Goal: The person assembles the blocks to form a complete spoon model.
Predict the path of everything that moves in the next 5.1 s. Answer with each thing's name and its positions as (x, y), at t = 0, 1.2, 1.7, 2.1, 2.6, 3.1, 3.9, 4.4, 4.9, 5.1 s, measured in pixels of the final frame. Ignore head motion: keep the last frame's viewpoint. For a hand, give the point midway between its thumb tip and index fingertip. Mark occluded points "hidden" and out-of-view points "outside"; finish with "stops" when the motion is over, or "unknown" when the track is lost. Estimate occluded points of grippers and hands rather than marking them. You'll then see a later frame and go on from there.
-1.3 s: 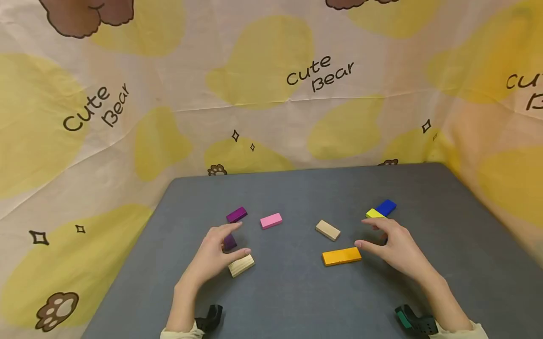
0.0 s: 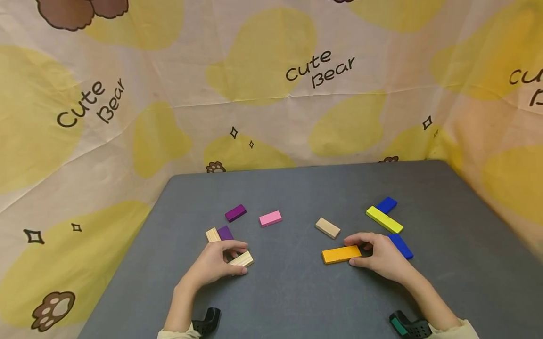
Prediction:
long orange block: (341, 254) (317, 241) (312, 245) (313, 245) (313, 236) stops
right hand: (342, 253) (315, 244) (314, 244) (311, 239) (305, 234) (306, 234) (308, 234) (316, 236) (313, 242) (313, 244)

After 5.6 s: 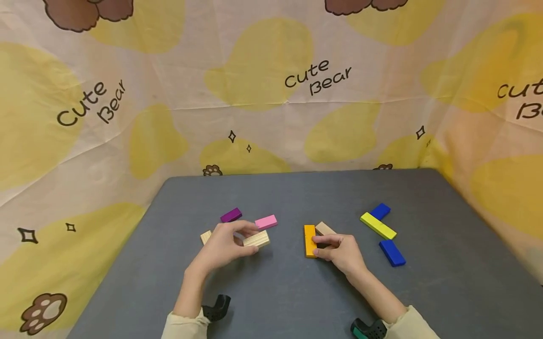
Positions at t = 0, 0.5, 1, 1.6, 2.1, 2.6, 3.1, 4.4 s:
pale striped wooden block: (256, 240) (298, 209) (302, 217) (304, 218) (307, 220) stops
left hand: (254, 241) (295, 209) (300, 214) (301, 215) (302, 216) (304, 217) (304, 217) (307, 222)

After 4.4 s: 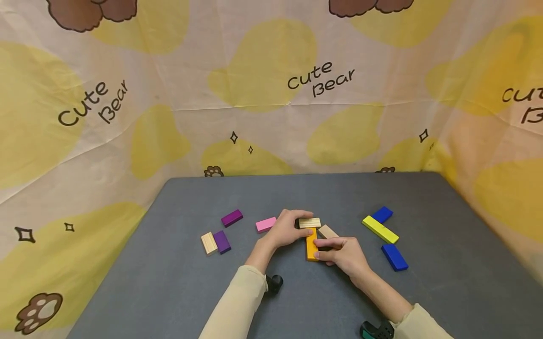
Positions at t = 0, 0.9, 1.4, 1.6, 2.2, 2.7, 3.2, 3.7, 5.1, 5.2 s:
plain tan wooden block: (328, 233) (328, 233) (328, 233) (328, 233) (328, 233) (328, 233) (328, 233) (330, 236) (329, 264) (327, 269)
left hand: (309, 225) (306, 245) stops
right hand: (310, 249) (310, 249) (327, 233) (334, 227) (328, 231) (327, 233) (327, 233) (327, 233) (327, 264) (324, 269)

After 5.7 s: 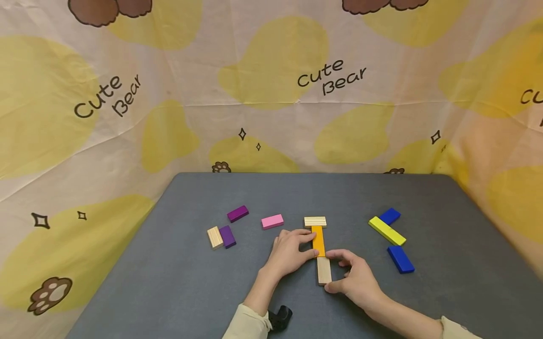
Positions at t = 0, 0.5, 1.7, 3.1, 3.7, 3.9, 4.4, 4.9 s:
left hand: (313, 243) (313, 243) (312, 243) (317, 252) stops
right hand: (321, 273) (320, 272) (318, 270) (318, 269) (394, 245) (399, 253) (397, 257) (397, 259)

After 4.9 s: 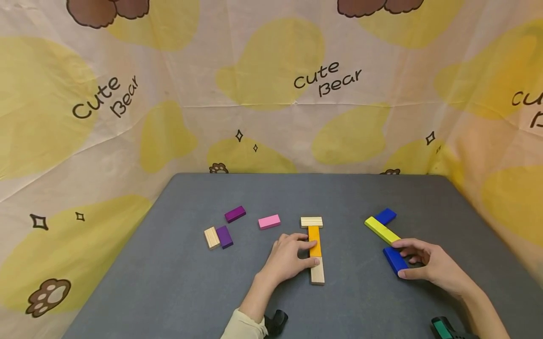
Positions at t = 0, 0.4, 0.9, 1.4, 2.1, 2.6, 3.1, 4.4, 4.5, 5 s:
blue block: (395, 260) (396, 261) (396, 261) (396, 263) (342, 280) (328, 293) (322, 297) stops
right hand: (392, 258) (392, 262) (389, 261) (388, 261) (333, 280) (319, 288) (313, 292) (313, 297) stops

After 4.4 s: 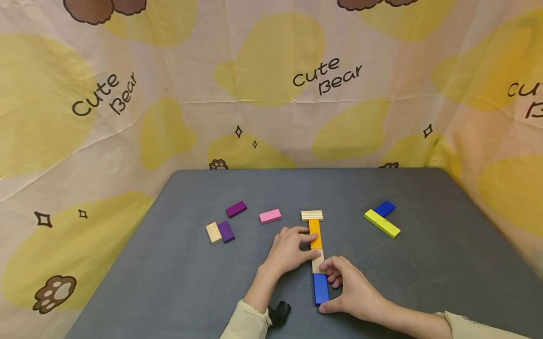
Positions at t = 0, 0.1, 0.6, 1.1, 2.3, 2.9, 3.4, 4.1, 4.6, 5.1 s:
left hand: (314, 244) (314, 244) (314, 244) (314, 244) (314, 267) stops
right hand: (315, 288) (315, 288) (314, 289) (315, 289) (353, 232) (389, 224) (390, 230) stops

